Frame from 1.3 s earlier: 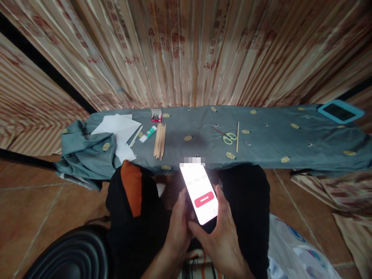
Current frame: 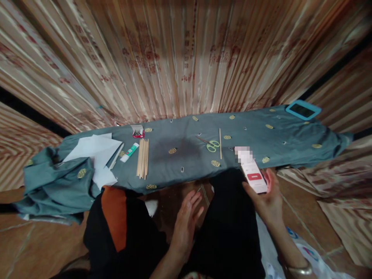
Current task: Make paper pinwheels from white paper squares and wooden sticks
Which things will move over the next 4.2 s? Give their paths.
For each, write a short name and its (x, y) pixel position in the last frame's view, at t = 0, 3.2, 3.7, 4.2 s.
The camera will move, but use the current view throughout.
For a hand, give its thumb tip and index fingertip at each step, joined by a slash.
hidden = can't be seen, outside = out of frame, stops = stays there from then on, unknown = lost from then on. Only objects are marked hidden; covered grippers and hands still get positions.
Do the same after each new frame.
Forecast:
smartphone: (252, 172) (283, 135) stops

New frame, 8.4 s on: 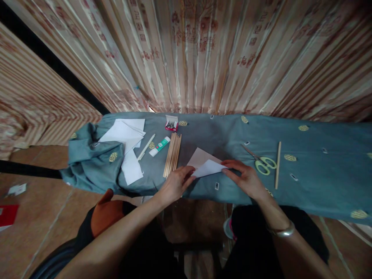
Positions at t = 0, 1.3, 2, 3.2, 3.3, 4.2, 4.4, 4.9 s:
left hand: (195, 177)/(196, 172) (202, 196)/(206, 174) (202, 200)/(204, 175) (201, 200)/(203, 175) (201, 200)/(203, 175) (200, 197)/(204, 175) (194, 198)/(198, 177) (183, 199)/(184, 184)
right hand: (223, 170)/(221, 168) (217, 161)/(218, 163) (209, 168)/(214, 154) (228, 166)/(229, 156) (229, 166)/(229, 156) (219, 183)/(207, 173) (228, 181)/(218, 171) (236, 179)/(230, 169)

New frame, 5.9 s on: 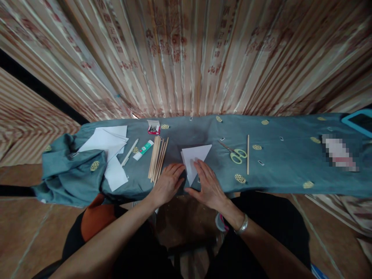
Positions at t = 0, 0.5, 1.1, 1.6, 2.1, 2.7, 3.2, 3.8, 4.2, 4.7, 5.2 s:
white paper square: (194, 159) (197, 156) (197, 156) (202, 158) (194, 165) (194, 177) (191, 172) (190, 167) (191, 168) (191, 169) (192, 173)
green-handled scissors: (235, 153) (235, 153) (235, 153) (235, 153) (235, 153) (234, 153) (215, 158) (212, 172) (212, 173) stops
left hand: (183, 178)/(188, 167) (188, 181)/(200, 172) (193, 172)/(187, 151) (190, 158)/(181, 144) (187, 154)/(183, 148) (197, 160)/(195, 162) (196, 155)/(194, 157) (195, 150)/(191, 155) (196, 151)/(192, 156) (196, 152)/(193, 157) (198, 156)/(196, 159)
right hand: (187, 187)/(193, 162) (196, 177)/(208, 156) (201, 171)/(208, 155) (196, 169)/(200, 157) (201, 167)/(198, 164) (237, 156)/(235, 151) (216, 162)/(214, 156) (211, 176)/(204, 170) (210, 177)/(203, 172) (208, 177)/(202, 172) (207, 180)/(203, 171)

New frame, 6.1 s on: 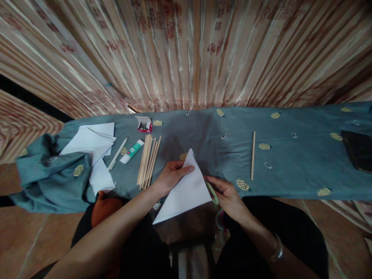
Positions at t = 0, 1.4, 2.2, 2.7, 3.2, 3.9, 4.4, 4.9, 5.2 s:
white paper square: (187, 191) (192, 187) (174, 175) (175, 175) (187, 173) (184, 179) (184, 181) (180, 176) (181, 174)
green-handled scissors: (212, 192) (227, 159) (228, 153) stops
left hand: (197, 169)/(195, 172) (196, 165)/(195, 168) (169, 160)/(171, 154) (173, 159)/(179, 155) (170, 163)/(169, 141) (172, 188)/(187, 183) (170, 197)/(179, 197) (169, 189)/(173, 189) (171, 191)/(178, 179)
right hand: (203, 188)/(197, 180) (223, 161)/(228, 153) (196, 163)/(199, 163) (210, 178)/(202, 160) (197, 176)/(191, 174) (194, 186)/(189, 184) (199, 198)/(191, 193) (193, 176)/(192, 177) (191, 170)/(191, 172)

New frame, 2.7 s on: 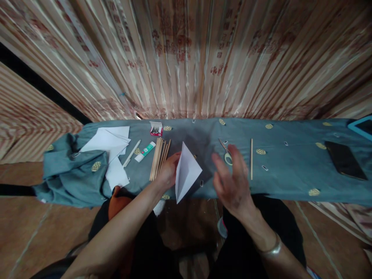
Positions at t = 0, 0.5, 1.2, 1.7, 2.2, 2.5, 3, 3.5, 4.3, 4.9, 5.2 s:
white paper square: (186, 171) (196, 170) (193, 175) (193, 177) (189, 174) (190, 172) (187, 172) (187, 171) (187, 171) (189, 170) (190, 171)
left hand: (185, 157)/(189, 154) (181, 161)/(181, 142) (183, 183)/(196, 179) (181, 190)/(188, 191) (180, 184)/(183, 184) (181, 186)/(188, 175) (190, 201)/(194, 179) (190, 201)/(193, 177) (189, 201)/(193, 177) (188, 198)/(194, 177) (187, 199)/(193, 177)
right hand: (218, 172)/(212, 155) (205, 173)/(199, 171) (202, 182)/(197, 181) (207, 193)/(199, 189) (201, 173)/(199, 175) (198, 169)/(198, 171) (199, 167)/(199, 170) (199, 166)/(199, 169) (199, 165)/(199, 169) (197, 174)/(203, 159) (214, 171)/(218, 158)

